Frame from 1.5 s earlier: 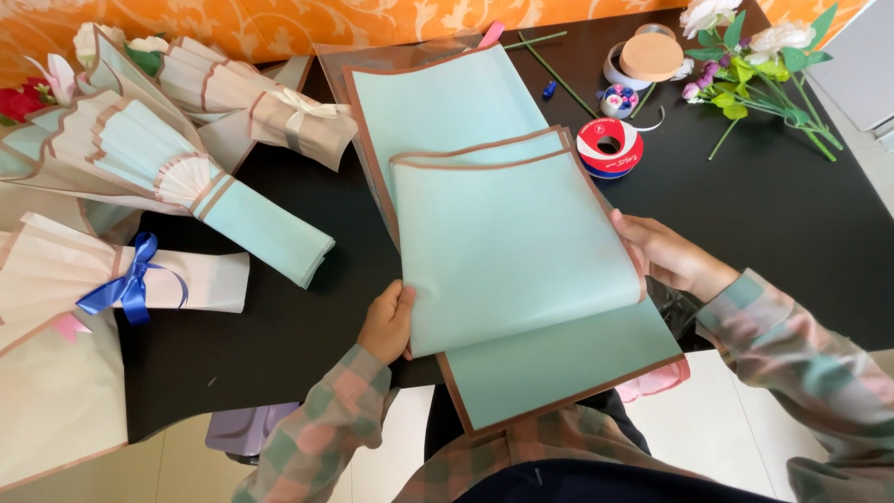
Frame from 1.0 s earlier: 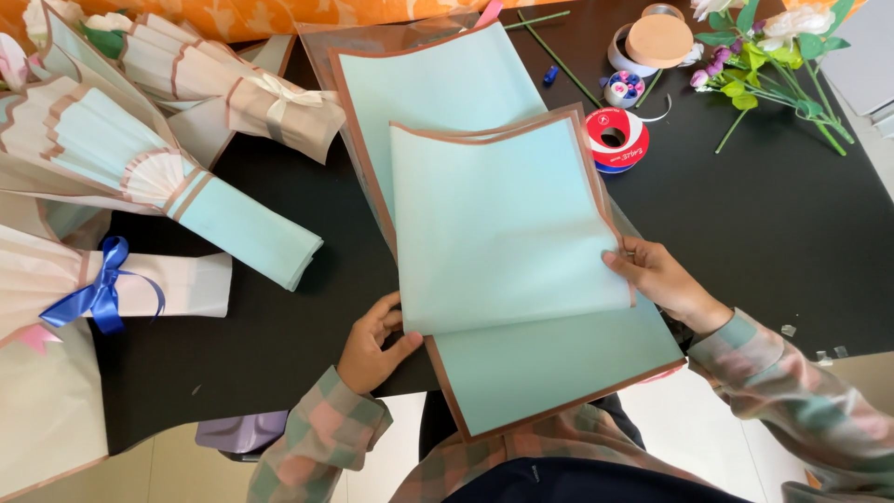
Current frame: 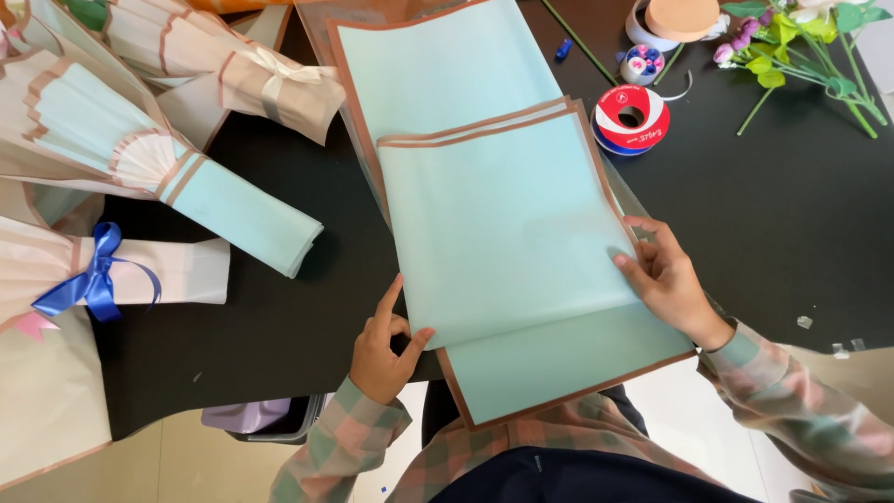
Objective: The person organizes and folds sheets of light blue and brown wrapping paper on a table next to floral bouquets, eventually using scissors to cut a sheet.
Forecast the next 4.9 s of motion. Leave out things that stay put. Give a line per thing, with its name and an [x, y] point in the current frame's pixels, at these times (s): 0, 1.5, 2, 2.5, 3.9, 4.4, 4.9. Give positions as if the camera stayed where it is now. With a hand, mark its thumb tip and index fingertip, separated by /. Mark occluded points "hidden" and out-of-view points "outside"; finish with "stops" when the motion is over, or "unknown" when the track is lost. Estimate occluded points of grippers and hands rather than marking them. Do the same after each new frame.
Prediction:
folded light blue wrapping sheet: [503, 226] [535, 242] outside outside [776, 137] stops
stack of light blue brown-edged wrapping paper: [454, 91] [454, 91] [454, 91] [454, 91] [491, 203] [399, 214] [469, 199]
left hand: [427, 331]/[395, 279] [468, 351]/[442, 295] outside [706, 312]/[717, 324] [482, 337]/[440, 286] [437, 280]/[412, 236] [468, 234]/[445, 196]
right hand: [620, 259]/[624, 224] [614, 306]/[578, 293] unknown

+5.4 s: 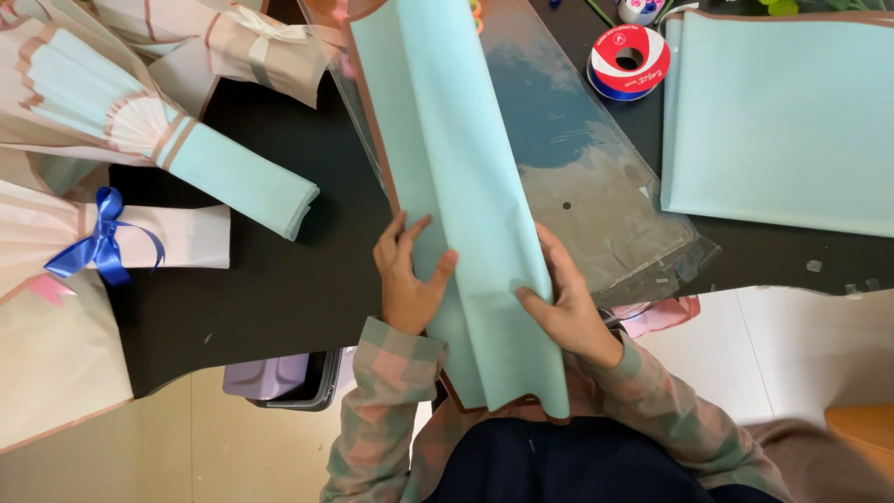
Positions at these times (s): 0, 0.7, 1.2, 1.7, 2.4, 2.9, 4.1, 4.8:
stack of light blue brown-edged wrapping paper: [461, 203] [484, 223] [502, 227] [530, 220] [511, 201] [487, 188] [575, 191] [587, 316]
clear plastic sleeve: [559, 147] [559, 147] [559, 147] [559, 147] [559, 147] [559, 147] [444, 226] [611, 352]
left hand: [455, 253]/[427, 219] [449, 235]/[424, 166] [467, 172]/[405, 126] [419, 181]/[419, 137] [492, 229]/[465, 173] [488, 231]/[468, 181] [457, 248]/[421, 202] [457, 211]/[504, 166]
right hand: [521, 287]/[527, 214] [562, 343]/[578, 252] [579, 303]/[574, 246] [696, 332]/[630, 250] [669, 293]/[645, 247] [535, 363]/[521, 318] [704, 283]/[695, 257] [757, 444]/[748, 422]

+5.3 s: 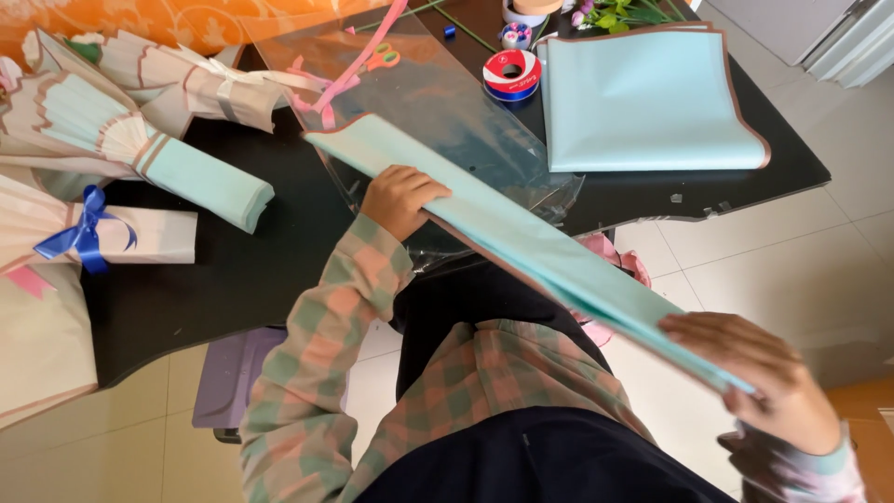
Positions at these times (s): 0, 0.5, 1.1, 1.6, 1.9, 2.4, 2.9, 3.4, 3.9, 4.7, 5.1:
stack of light blue brown-edged wrapping paper: [517, 245] [559, 233] [646, 254] [663, 256] [632, 267] [611, 291] [618, 340] [627, 331] [620, 309] [558, 255] [555, 258]
clear plastic sleeve: [433, 119] [433, 119] [433, 119] [415, 131] [404, 133] [410, 135] [416, 128] [414, 109] [422, 116] [402, 110] [404, 104]
left hand: [422, 192]/[447, 195] [515, 239]/[484, 189] [628, 263]/[658, 228] [454, 267]/[442, 250] [457, 284]/[443, 224] [442, 241]/[462, 241] [439, 256]/[441, 228] [437, 248]/[433, 208] [445, 253]/[436, 208] [467, 265]/[457, 232] [491, 282]/[481, 263]
right hand: [712, 370]/[675, 343] [880, 323]/[883, 261] [680, 281]/[726, 298] [693, 279]/[674, 272] [658, 294]/[674, 309] [648, 315]/[632, 321] [651, 350]/[626, 353] [658, 332]/[624, 329] [643, 311]/[614, 315] [537, 214]/[540, 228] [519, 214]/[530, 227]

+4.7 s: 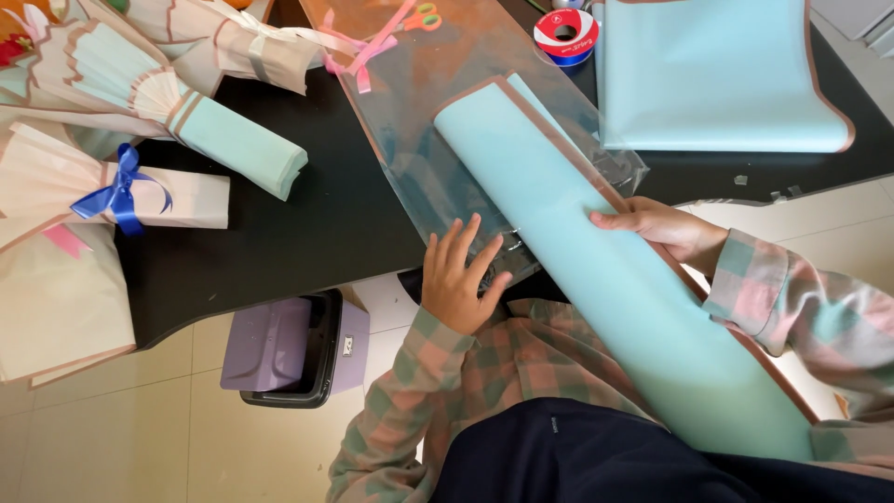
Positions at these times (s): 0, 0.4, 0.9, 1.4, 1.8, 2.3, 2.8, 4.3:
stack of light blue brown-edged wrapping paper: [608, 265] [604, 269] [590, 266] [575, 249] [550, 219] [493, 191] [478, 171] [477, 172]
clear plastic sleeve: [454, 105] [454, 96] [452, 110] [452, 110] [436, 119] [427, 95] [420, 86] [428, 89]
left hand: [509, 271]/[500, 236] [531, 288]/[521, 266] [576, 304]/[577, 292] [540, 265]/[538, 246] [478, 250]/[461, 228] [454, 255]/[460, 259] [449, 250]/[453, 252] [453, 249]/[456, 238]
right hand: [588, 221]/[588, 234] [568, 219]/[578, 233] [556, 210]/[564, 215] [688, 331]/[658, 293] [662, 304]/[634, 276] [568, 262]/[563, 232] [564, 249]/[567, 206] [547, 318]/[566, 281]

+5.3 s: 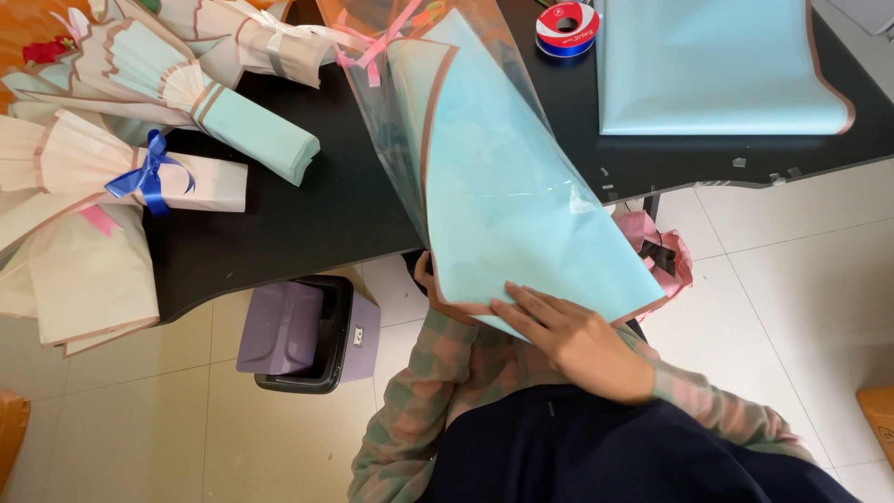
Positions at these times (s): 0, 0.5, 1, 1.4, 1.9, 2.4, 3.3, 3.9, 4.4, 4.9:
stack of light blue brown-edged wrapping paper: [503, 189] [519, 182] [527, 194] [518, 208] [509, 201] [513, 232] [528, 230] [515, 229] [506, 223] [493, 210]
clear plastic sleeve: [454, 84] [466, 89] [471, 85] [466, 104] [471, 121] [468, 136] [479, 143] [478, 129] [469, 121] [469, 125]
left hand: [487, 235]/[475, 242] [477, 248]/[478, 258] [482, 257]/[488, 265] [473, 246]/[482, 252] [445, 270]/[459, 274] [458, 297]/[466, 308] [478, 312]/[476, 307] [465, 318]/[469, 316] stops
right hand: [553, 318]/[494, 300] [594, 300]/[541, 287] [530, 380]/[487, 330] [570, 377]/[522, 307] [577, 293]/[544, 278] [623, 355]/[544, 324] [472, 260]/[447, 217] [436, 230]/[418, 199] [432, 210]/[417, 182] [430, 189]/[416, 164]

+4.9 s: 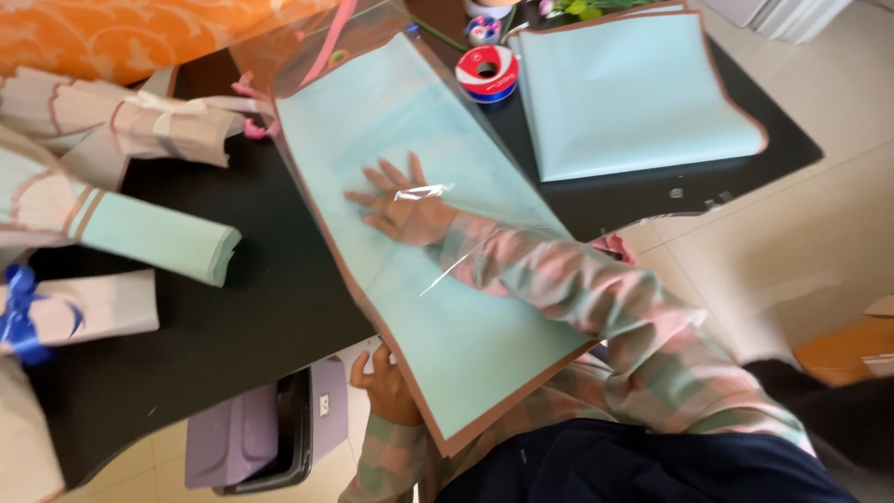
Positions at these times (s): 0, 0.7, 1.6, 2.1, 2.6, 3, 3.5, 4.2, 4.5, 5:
stack of light blue brown-edged wrapping paper: [433, 231] [422, 208] [413, 204] [381, 178] [391, 169] [371, 144] [370, 144] [386, 153] [391, 163] [396, 174]
clear plastic sleeve: [391, 154] [393, 161] [379, 163] [355, 157] [364, 158] [366, 148] [369, 149] [388, 157] [393, 167] [398, 177]
left hand: [415, 354]/[425, 353] [424, 340]/[421, 354] [420, 334]/[418, 344] [407, 330]/[414, 334] [408, 333]/[416, 349] [416, 330]/[422, 331] [401, 326]/[416, 321] [378, 349]/[377, 349] [369, 348]/[375, 354] [363, 347]/[371, 355]
right hand: [365, 220]/[345, 196] [343, 246]/[327, 225] [500, 345]/[463, 341] [489, 273]/[438, 292] [479, 308]/[460, 308] [465, 265]/[430, 269] [482, 320]/[453, 276] [584, 255]/[576, 245] [580, 238]/[577, 229] [572, 229]/[573, 231]

